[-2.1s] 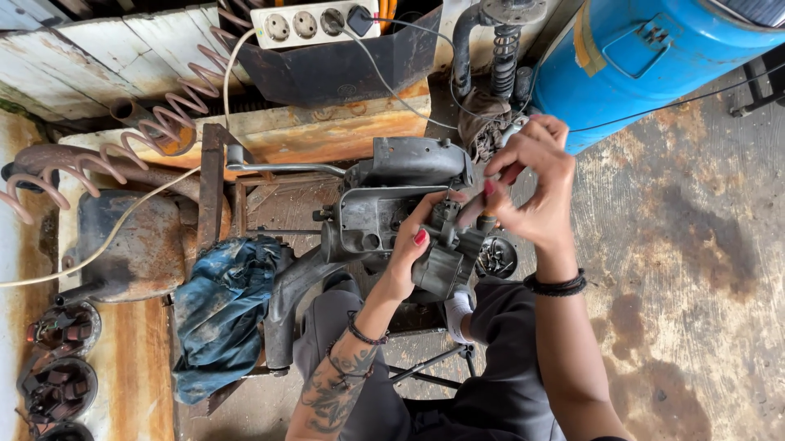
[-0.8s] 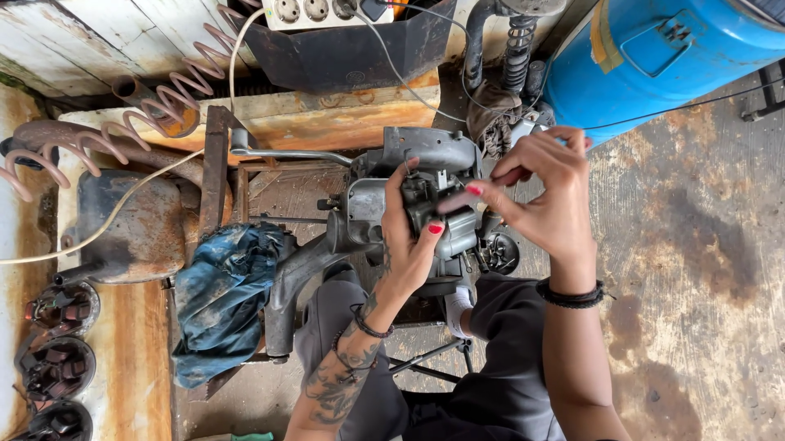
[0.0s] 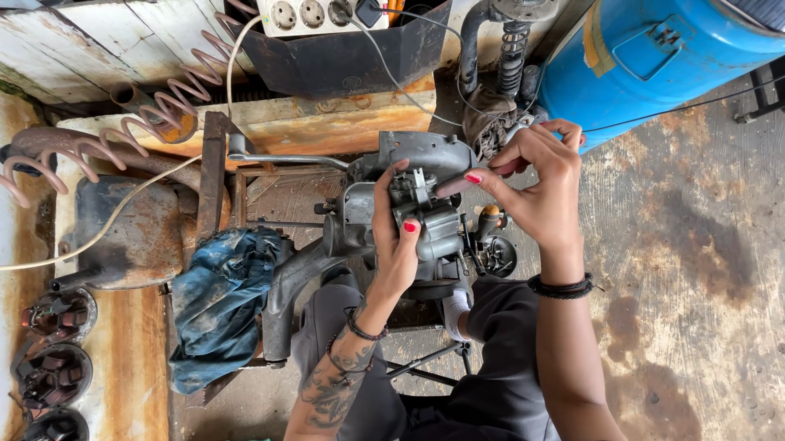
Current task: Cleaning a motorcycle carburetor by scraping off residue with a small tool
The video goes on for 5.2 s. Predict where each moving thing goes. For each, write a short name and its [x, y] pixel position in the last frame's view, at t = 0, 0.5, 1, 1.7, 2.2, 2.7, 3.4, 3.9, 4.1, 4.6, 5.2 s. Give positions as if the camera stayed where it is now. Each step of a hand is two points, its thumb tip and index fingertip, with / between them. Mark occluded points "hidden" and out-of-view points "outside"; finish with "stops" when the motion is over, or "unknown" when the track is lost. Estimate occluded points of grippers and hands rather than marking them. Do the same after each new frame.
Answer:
grey metal carburetor: [423, 216] [428, 218] [430, 219] [433, 220] [428, 210] [432, 215] [408, 210] [414, 208] [414, 210] [404, 211] [403, 212]
long red-handled brush tool: [493, 172] [488, 173] [472, 187] [498, 197] [474, 192] [486, 185] [485, 195] [484, 183] [483, 193] [463, 207] [485, 186]
left hand: [417, 218]/[408, 160] [415, 221]/[410, 162] [387, 213]/[409, 164] [392, 203]/[413, 163] [385, 176]/[435, 177] [387, 192]/[435, 185] [397, 215]/[401, 166] [412, 213]/[405, 167] [410, 217]/[407, 168] [393, 220]/[398, 173] [366, 204]/[404, 177]
right hand: [459, 174]/[494, 169] [453, 178]/[489, 167] [431, 194]/[465, 185] [474, 195]/[505, 202] [441, 208]/[460, 193] [452, 203]/[479, 186] [453, 217]/[477, 196] [456, 190]/[480, 182] [452, 205]/[475, 193] [432, 222]/[455, 205] [455, 198]/[480, 188]

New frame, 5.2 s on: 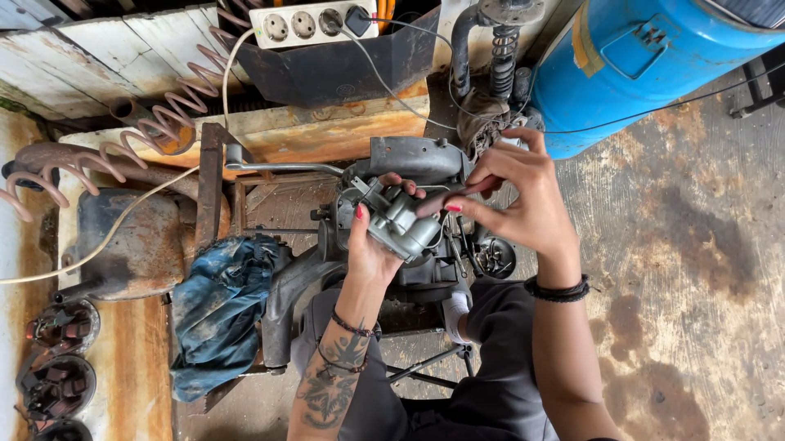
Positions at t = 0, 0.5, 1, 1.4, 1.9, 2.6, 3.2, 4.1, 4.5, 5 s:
grey metal carburetor: [395, 217] [380, 201] [374, 198] [366, 198] [348, 211] [341, 216] [372, 212] [396, 236] stops
long red-handled brush tool: [472, 189] [471, 188] [461, 189] [432, 213] [413, 245] [419, 257] [451, 184] [448, 208] [452, 194] [472, 184]
left hand: [358, 210]/[395, 183] [324, 202]/[374, 163] [322, 188]/[364, 159] [325, 188]/[354, 171] [300, 198]/[316, 185] [328, 230]/[313, 184] [327, 203]/[335, 178] [368, 229]/[401, 192] [370, 233]/[404, 196] [394, 238]/[402, 194]
right hand: [443, 202]/[467, 191] [442, 210]/[465, 190] [433, 212]/[459, 191] [400, 222]/[421, 213] [396, 244]/[411, 253] [402, 233]/[420, 253] [426, 180]/[444, 182] [427, 205]/[451, 205] [434, 190]/[452, 195] [459, 179]/[469, 183]

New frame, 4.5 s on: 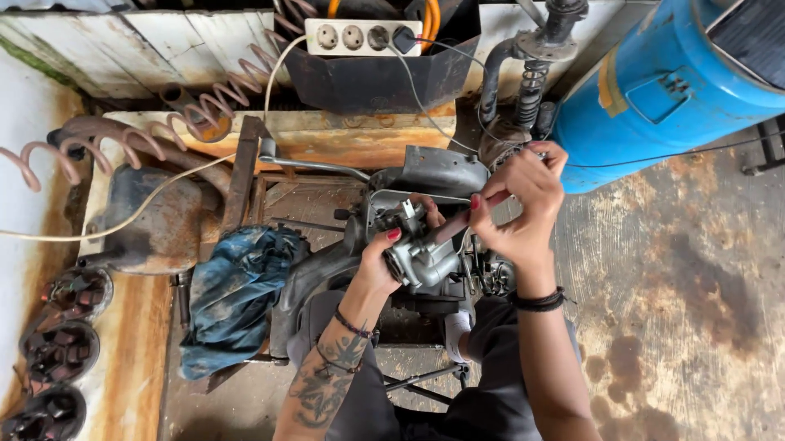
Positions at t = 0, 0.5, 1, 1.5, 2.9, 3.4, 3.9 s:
grey metal carburetor: [417, 249] [422, 243] [438, 255] [445, 256] [395, 209] stops
long red-handled brush tool: [485, 205] [500, 199] [493, 221] [515, 205] [450, 224] [426, 242] [448, 265]
left hand: [398, 234]/[432, 205] [422, 240]/[433, 201] [450, 261]/[456, 226] [448, 254]/[459, 223] [370, 212]/[373, 186] [378, 207]/[363, 181] [369, 208]/[364, 183]
right hand: [468, 198]/[483, 205] [490, 192]/[498, 197] [479, 222]/[488, 223] [504, 201]/[509, 206] [442, 214]/[459, 222] [425, 252]/[433, 245] [445, 261]/[450, 292]

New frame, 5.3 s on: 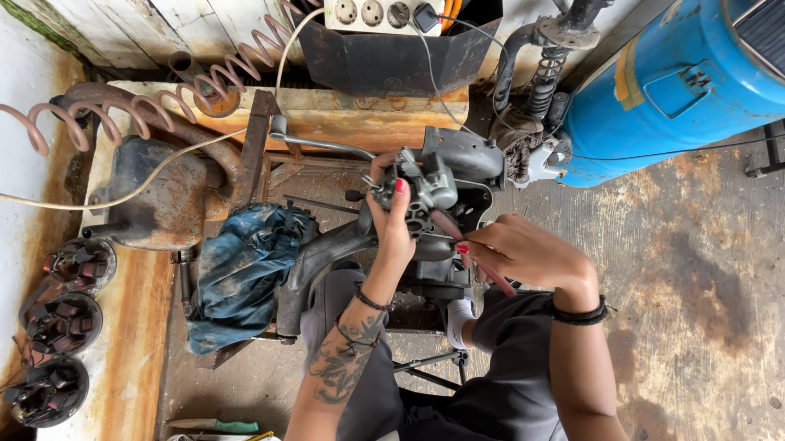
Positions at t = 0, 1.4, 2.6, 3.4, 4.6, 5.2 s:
grey metal carburetor: [417, 190] [425, 201] [442, 210] [440, 210] [424, 194] [426, 198]
long red-handled brush tool: [472, 252] [498, 224] [547, 209] [532, 230] [510, 265] [516, 260]
left hand: [406, 171]/[384, 150] [411, 209]/[407, 160] [423, 212]/[434, 165] [420, 207]/[427, 164] [408, 212]/[400, 156] [376, 182]/[409, 162]
right hand: [459, 247]/[470, 272] [518, 218]/[486, 222] [538, 217]/[507, 218] [511, 231]/[491, 228] [481, 262]/[478, 259] [493, 263]/[478, 257]

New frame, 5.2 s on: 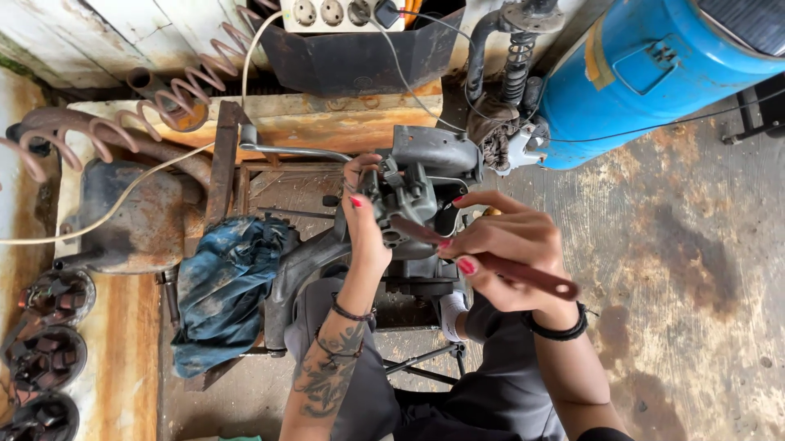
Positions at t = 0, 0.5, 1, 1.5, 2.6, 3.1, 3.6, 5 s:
grey metal carburetor: [399, 198] [397, 198] [444, 201] [414, 221] [433, 239] [430, 232] [426, 228] [413, 217]
long red-handled brush tool: [485, 257] [438, 180] [493, 158] [463, 174] [469, 199] [485, 193] [519, 168] [476, 180]
left hand: [346, 187]/[379, 163] [335, 173]/[372, 151] [397, 201]/[424, 167] [370, 211]/[417, 192] [399, 197]/[435, 193] [389, 190]/[457, 191] [377, 188]/[460, 197] [351, 186]/[403, 188]
right hand: [462, 263]/[448, 257] [445, 202]/[425, 174] [512, 178]/[486, 154] [480, 193]/[457, 142] [469, 182]/[454, 202] [491, 176]/[470, 201] [534, 147]/[509, 168] [484, 164]/[473, 173]

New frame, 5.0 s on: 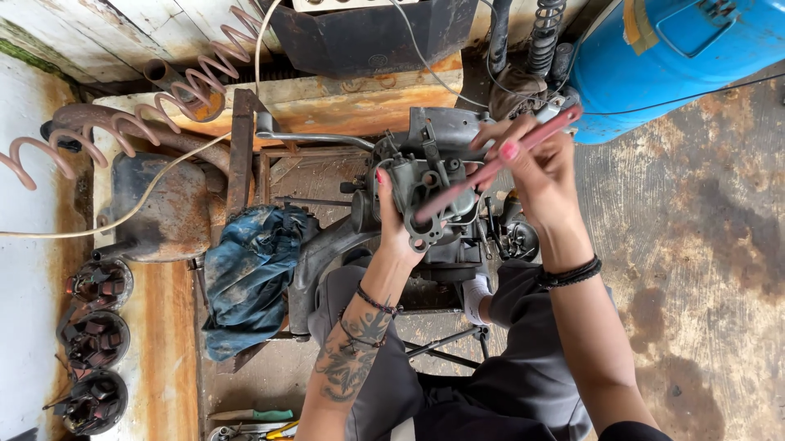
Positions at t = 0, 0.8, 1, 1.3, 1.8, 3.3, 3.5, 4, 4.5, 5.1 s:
grey metal carburetor: [432, 202] [437, 210] [436, 208] [435, 208] [436, 206] [438, 210] [439, 214] [435, 219] [434, 220] [432, 214]
long red-handled brush tool: [498, 163] [524, 155] [517, 165] [516, 168] [529, 160] [564, 143] [548, 153] [550, 158] [543, 165] [544, 177]
left hand: [368, 171]/[421, 172] [384, 181]/[447, 178] [388, 172]/[453, 169] [386, 173]/[454, 172] [384, 171]/[455, 171] [388, 179]/[452, 175] [394, 183]/[454, 177] [393, 177]/[461, 172] [396, 179]/[450, 180] [398, 172]/[467, 175]
right hand: [508, 146]/[495, 155] [535, 136]/[517, 150] [519, 146]/[506, 164] [518, 154]/[509, 167] [537, 141]/[522, 157] [582, 124]/[559, 139] [568, 128]/[549, 146] [566, 131]/[543, 155] [559, 140]/[534, 163] [554, 156]/[532, 180]

